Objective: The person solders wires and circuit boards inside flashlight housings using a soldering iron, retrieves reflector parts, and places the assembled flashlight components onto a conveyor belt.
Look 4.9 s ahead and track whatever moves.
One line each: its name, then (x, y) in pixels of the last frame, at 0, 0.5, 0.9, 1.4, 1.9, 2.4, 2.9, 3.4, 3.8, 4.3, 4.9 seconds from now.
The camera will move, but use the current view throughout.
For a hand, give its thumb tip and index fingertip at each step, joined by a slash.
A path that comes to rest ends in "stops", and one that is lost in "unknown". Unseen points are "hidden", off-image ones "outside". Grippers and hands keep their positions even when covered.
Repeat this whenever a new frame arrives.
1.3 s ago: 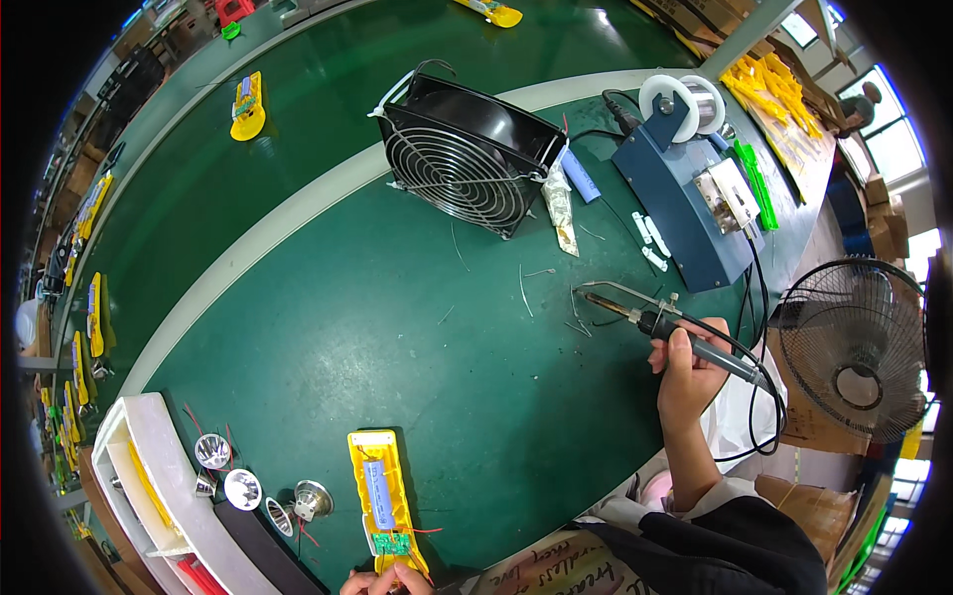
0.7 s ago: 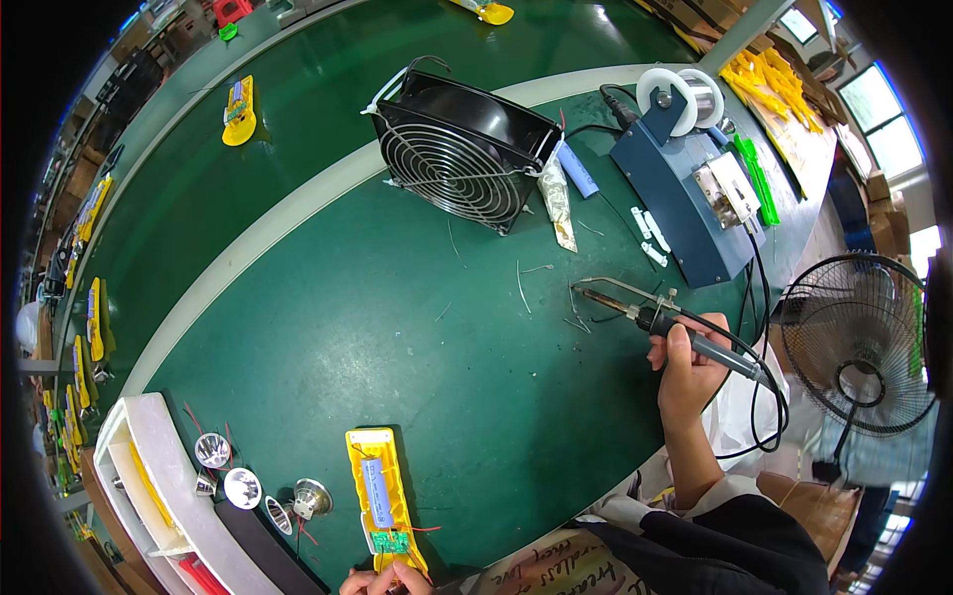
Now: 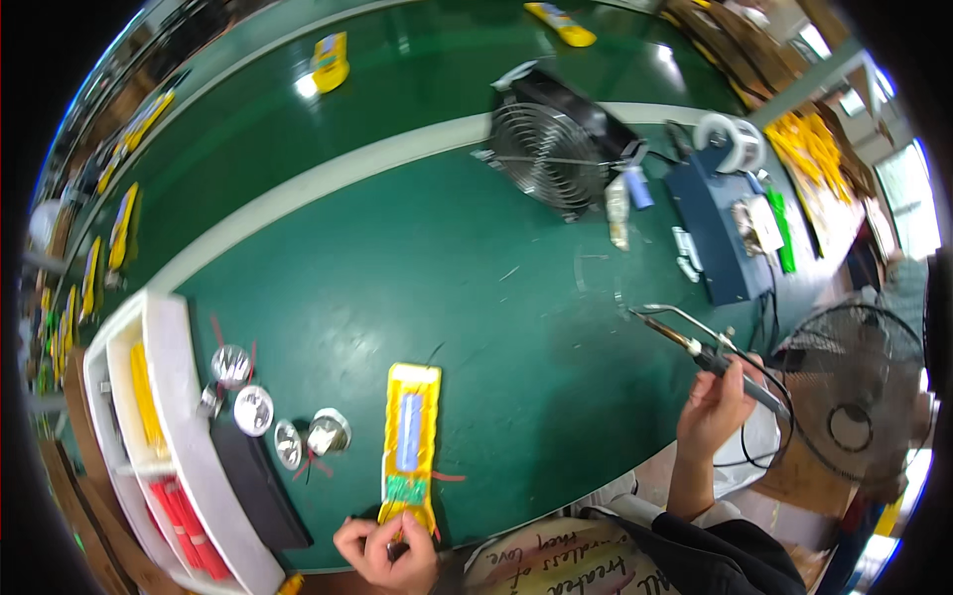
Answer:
soldering iron: (718, 364) (582, 508) (555, 504) (557, 505) (553, 515) (603, 492) (628, 479) (658, 448) (681, 403) (686, 366) (705, 377)
yellow flashlight housing with battery: (410, 443) (410, 443) (410, 443) (410, 443) (410, 443) (410, 443) (410, 443) (420, 452) (265, 243) (253, 116) (235, 132)
yellow flashlight housing with battery: (329, 62) (329, 62) (329, 62) (329, 62) (329, 62) (329, 62) (329, 62) (329, 62) (329, 62) (329, 62) (293, 80)
silver reflector cup with wires: (396, 549) (403, 529) (410, 528) (409, 529) (409, 531) (402, 519) (400, 531) (286, 379) (238, 275) (213, 177) (208, 184)
left hand: (405, 519)/(400, 522) (434, 505)/(425, 509) (441, 503)/(429, 507) unknown
right hand: (737, 365)/(738, 357) (589, 533)/(615, 489) (553, 517)/(580, 486) (552, 520)/(584, 491) (556, 534)/(578, 491) (610, 514)/(628, 471) (641, 490)/(650, 462) (672, 451)/(675, 435) (694, 404)/(691, 395) (702, 369)/(696, 369) (712, 374)/(710, 373)

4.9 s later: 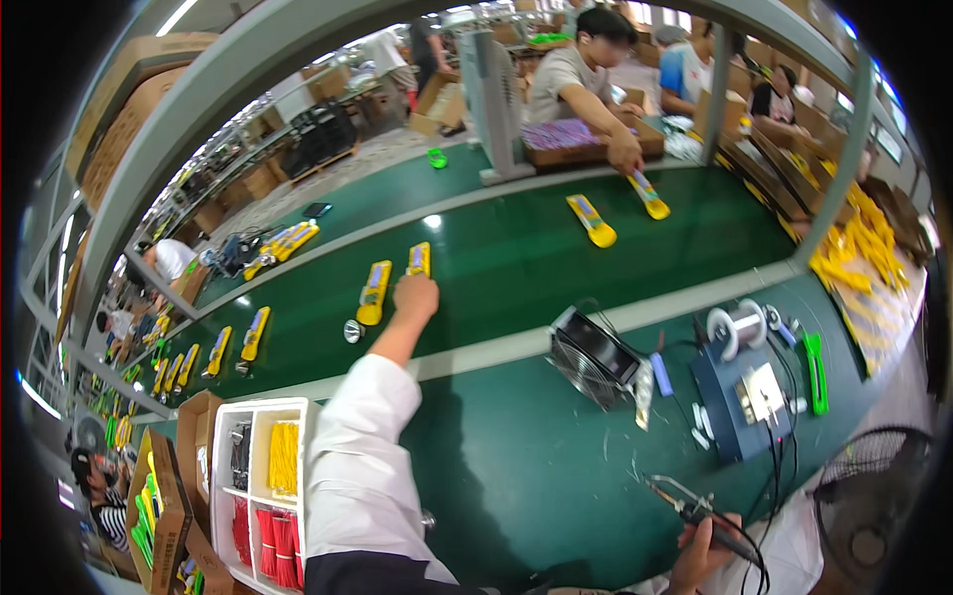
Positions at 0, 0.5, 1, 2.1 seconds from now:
soldering iron: (700, 519) (711, 518) (710, 506) (735, 555)
yellow flashlight housing with battery: (418, 263) (497, 480) (503, 509) hidden
left hand: (427, 284)/(418, 287) (492, 527)/(476, 523) (447, 554)/(432, 548) (729, 341)/(721, 320)
right hand: (704, 517)/(707, 516) (716, 514)/(720, 513) (716, 501)/(715, 501) (741, 556)/(747, 557)

